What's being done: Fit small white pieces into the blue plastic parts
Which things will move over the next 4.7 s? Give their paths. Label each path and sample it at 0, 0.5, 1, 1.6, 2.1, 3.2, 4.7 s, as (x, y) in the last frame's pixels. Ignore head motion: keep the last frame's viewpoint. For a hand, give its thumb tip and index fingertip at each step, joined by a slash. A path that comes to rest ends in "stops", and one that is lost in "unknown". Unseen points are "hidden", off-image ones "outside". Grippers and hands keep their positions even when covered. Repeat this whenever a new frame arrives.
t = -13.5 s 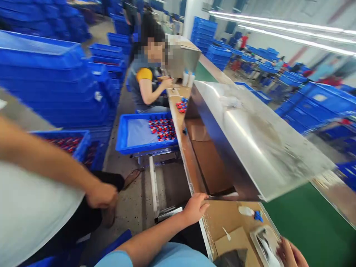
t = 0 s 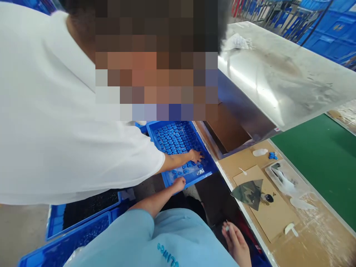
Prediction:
small white plastic piece: (227, 228) (228, 195) (228, 203) (226, 203) (220, 203) (223, 207) (214, 207)
right hand: (229, 225)/(227, 223) (234, 197)/(229, 189) (232, 207)/(227, 195) (230, 207)/(224, 196) (225, 206)/(220, 198) (226, 209)/(223, 206) (215, 209)/(216, 204)

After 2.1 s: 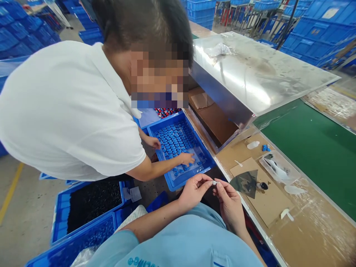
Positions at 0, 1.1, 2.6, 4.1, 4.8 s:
small white plastic piece: (214, 182) (218, 189) (211, 191) (225, 206) (236, 205)
left hand: (214, 182)/(212, 183) (215, 188)/(216, 191) (208, 192)/(210, 192) (191, 173)/(191, 174) (187, 164)/(185, 164)
right hand: (218, 184)/(215, 180) (220, 189)/(218, 189) (212, 191)/(213, 189) (227, 206)/(228, 205) unknown

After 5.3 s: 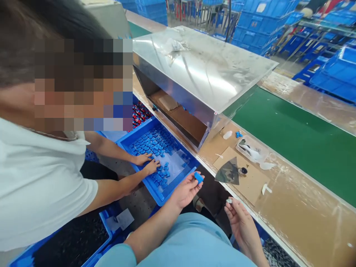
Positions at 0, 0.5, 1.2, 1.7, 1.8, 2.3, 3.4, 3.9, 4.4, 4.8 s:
small blue plastic part: (199, 177) (209, 192) (219, 195) (217, 195) (216, 194) (218, 197) (215, 194) (215, 190) (211, 188) (212, 191)
left hand: (199, 180)/(198, 173) (214, 198)/(214, 189) (223, 202)/(222, 191) (223, 202)/(222, 190) (221, 201)/(220, 190) (223, 205)/(222, 192) (219, 200)/(222, 191) (220, 195)/(218, 186) (209, 183)/(212, 181) (209, 184)/(210, 185)
right hand: (233, 201)/(232, 199) (234, 203)/(228, 198) (241, 204)/(235, 199) (237, 203)/(232, 198) (236, 202)/(231, 198) (235, 202)/(230, 197) (235, 198)/(230, 192) (234, 195)/(230, 190) stops

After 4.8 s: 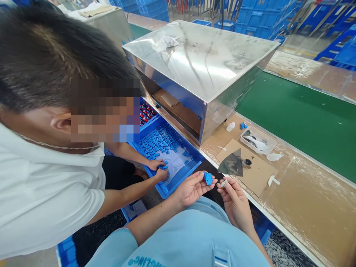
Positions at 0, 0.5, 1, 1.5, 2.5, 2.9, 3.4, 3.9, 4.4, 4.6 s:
left hand: (205, 173)/(206, 173) (208, 176)/(206, 175) (213, 188)/(209, 178) (213, 187)/(210, 178) (214, 189)/(216, 180) (214, 188)/(217, 181) (213, 186)/(217, 180) (213, 186)/(217, 180) (214, 186)/(218, 181) (215, 186)/(219, 182)
right hand: (226, 182)/(224, 179) (227, 183)/(224, 180) (221, 186)/(221, 183) (220, 187)/(222, 182) (223, 189)/(225, 180) (223, 188)/(226, 178) (223, 187)/(223, 179) (224, 188)/(223, 181) stops

